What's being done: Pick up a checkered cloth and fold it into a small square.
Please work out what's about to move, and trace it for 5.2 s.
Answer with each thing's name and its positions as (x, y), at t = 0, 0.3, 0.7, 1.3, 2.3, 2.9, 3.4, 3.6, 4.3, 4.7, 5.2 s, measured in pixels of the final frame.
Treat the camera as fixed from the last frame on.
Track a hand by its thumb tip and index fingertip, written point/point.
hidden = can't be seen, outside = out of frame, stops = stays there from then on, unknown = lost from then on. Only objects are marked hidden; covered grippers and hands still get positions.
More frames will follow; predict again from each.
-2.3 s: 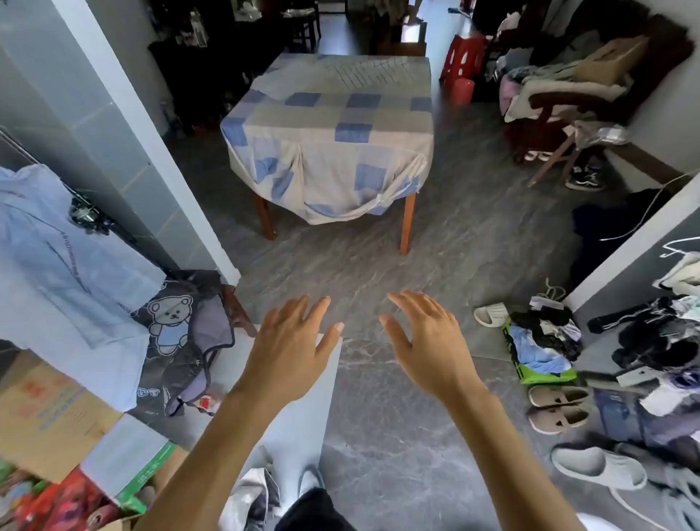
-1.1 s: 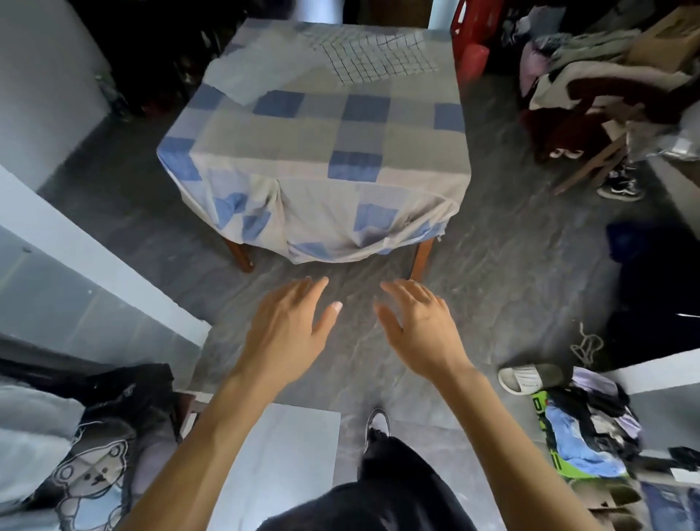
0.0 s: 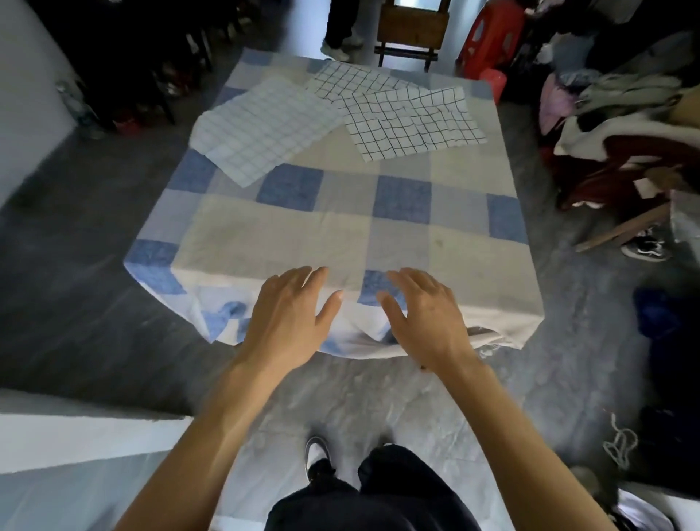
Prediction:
white cloth with black grid: (411, 123) (411, 123) (411, 123) (411, 123) (406, 116) (396, 103) (396, 91) (403, 93) (406, 71) (382, 112) (387, 148)
left hand: (336, 290)/(320, 276) (351, 230)/(333, 225) (377, 164)/(361, 167) (354, 132)/(348, 125) (356, 156)/(360, 147) (372, 107)/(374, 105) (359, 71)/(358, 74) (355, 48)/(353, 53) outside outside (369, 48)/(365, 52)
right hand: (384, 295)/(390, 279) (390, 237)/(395, 231) (408, 174)/(410, 168) (384, 138)/(389, 137) (368, 155)/(368, 161) (388, 105)/(395, 103) (437, 45)/(438, 46) (468, 38)/(469, 41) outside/(504, 5) (462, 28)/(465, 35) (453, 75)/(457, 83)

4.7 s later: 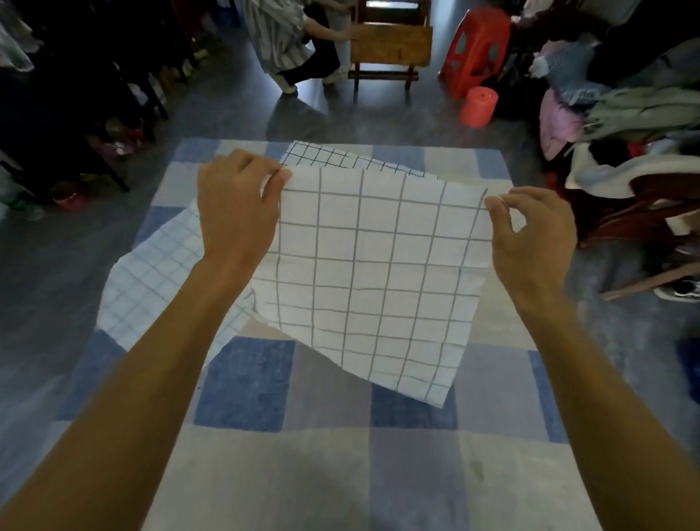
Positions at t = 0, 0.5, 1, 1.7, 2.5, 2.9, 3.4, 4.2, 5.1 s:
white cloth with black grid: (370, 274) (380, 280) (397, 265) (386, 306) (376, 329) (371, 323) (380, 286) (371, 263) (342, 242)
left hand: (280, 162)/(275, 163) (341, 174)/(335, 174) (351, 171)/(343, 174) (342, 315)/(328, 322) (354, 257)/(348, 256) (352, 242)/(355, 242) (327, 215)/(329, 211) (348, 210)/(347, 198) (332, 175)/(333, 169)
right hand: (498, 196)/(500, 197) (471, 211)/(476, 216) (483, 204)/(486, 211) (467, 327)/(464, 347) (393, 269)/(399, 258) (386, 267)/(389, 267) (416, 234)/(417, 239) (388, 212)/(385, 216) (374, 198)/(373, 199)

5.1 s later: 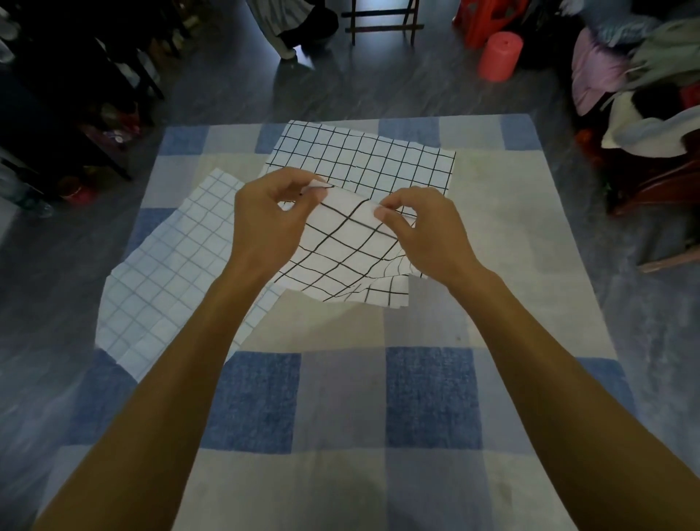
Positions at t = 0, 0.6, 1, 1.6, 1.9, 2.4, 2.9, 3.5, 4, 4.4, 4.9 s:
white cloth with black grid: (345, 247) (362, 265) (368, 282) (370, 297) (367, 303) (370, 294) (365, 303) (395, 300) (384, 290) (406, 285) (397, 292)
left hand: (322, 182)/(323, 174) (325, 216)/(325, 215) (365, 257)/(361, 239) (359, 263)/(355, 264) (361, 267)/(356, 264) (345, 270)/(347, 269) (345, 256)/(347, 242) (393, 272)/(382, 262) (372, 266)/(367, 252) (384, 269)/(380, 256) (382, 262)/(379, 264)
right hand: (378, 203)/(376, 203) (381, 233)/(380, 233) (371, 250)/(370, 245) (395, 261)/(397, 231) (370, 268)/(368, 261) (407, 266)/(410, 261) (377, 265)/(381, 262) (402, 224)/(396, 235) (408, 248)/(406, 246) (409, 240)/(406, 242) (395, 248)/(391, 228)

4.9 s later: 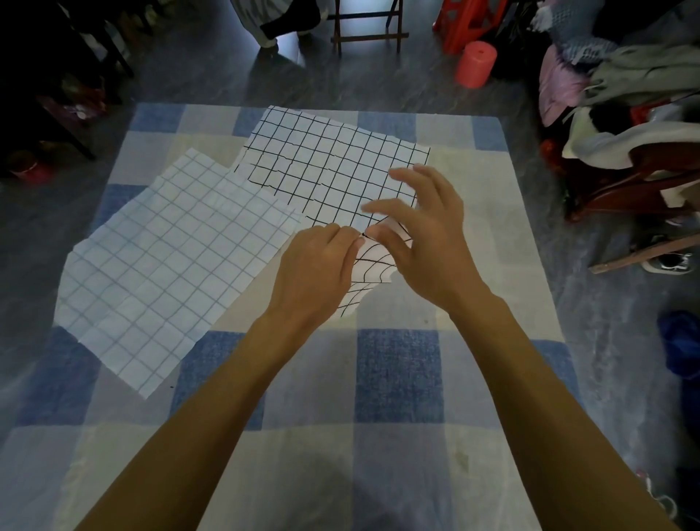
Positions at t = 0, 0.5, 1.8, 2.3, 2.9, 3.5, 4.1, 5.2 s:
white cloth with black grid: (370, 266) (370, 289) (351, 421) (370, 386) (374, 341) (377, 344) (364, 349) (366, 353)
left hand: (356, 236)/(354, 240) (330, 270)/(327, 270) (334, 369)/(334, 369) (294, 358)/(306, 354) (274, 314)/(239, 275) (336, 331)/(331, 312) (319, 322)/(314, 307) (307, 329)/(290, 298)
right hand: (369, 224)/(367, 205) (412, 228)/(412, 232) (378, 373)/(380, 362) (425, 353)/(428, 347) (428, 337)/(414, 338) (429, 348)/(425, 323) (418, 332)/(411, 319) (407, 328)/(399, 322)

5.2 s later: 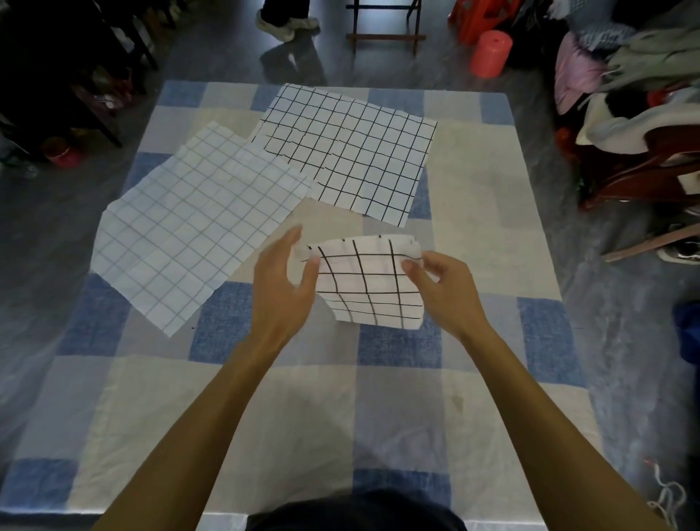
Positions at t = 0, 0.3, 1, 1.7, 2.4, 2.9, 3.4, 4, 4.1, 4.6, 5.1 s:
white cloth with black grid: (366, 279) (381, 266) (364, 274) (407, 276) (379, 279) (367, 266) (367, 241) (380, 251) (379, 250) (377, 248) (381, 253)
left hand: (314, 254)/(300, 228) (389, 231)/(387, 209) (336, 201)/(340, 203) (388, 269)/(381, 248) (363, 249)/(361, 248) (360, 230)/(351, 206) (335, 234)/(323, 220) (348, 229)/(341, 208) (346, 222)/(343, 204) (335, 217)/(336, 221) (335, 213)/(353, 213)
right hand: (405, 258)/(398, 256) (383, 238)/(377, 248) (401, 261)/(405, 280) (418, 225)/(414, 249) (389, 248)/(385, 246) (376, 240)/(369, 240) (402, 230)/(389, 225) (383, 228)/(389, 221) (385, 230)/(388, 224) (388, 225)/(379, 218) (390, 228)/(387, 216)

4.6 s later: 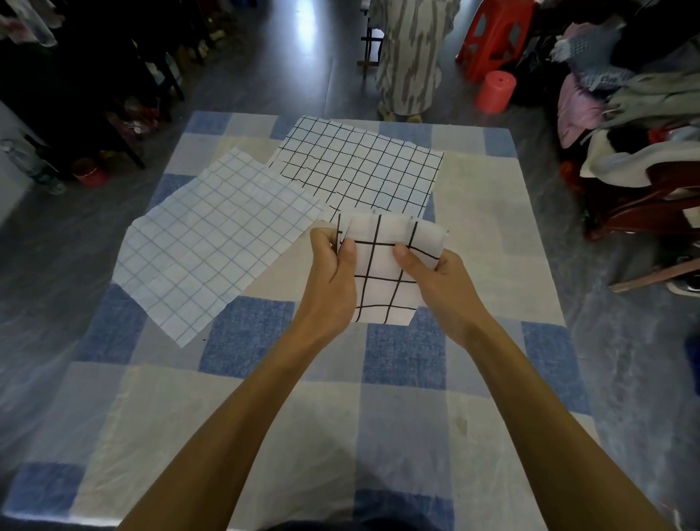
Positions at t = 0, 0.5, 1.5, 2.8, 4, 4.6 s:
left hand: (348, 236)/(348, 240) (349, 232)/(364, 234) (359, 251)/(362, 232) (320, 248)/(322, 247) (331, 234)/(319, 206) (329, 241)/(306, 205)
right hand: (397, 245)/(388, 239) (398, 248)/(395, 237) (382, 246)/(378, 240) (442, 218)/(436, 239) (451, 231)/(438, 237) (449, 232)/(436, 228)

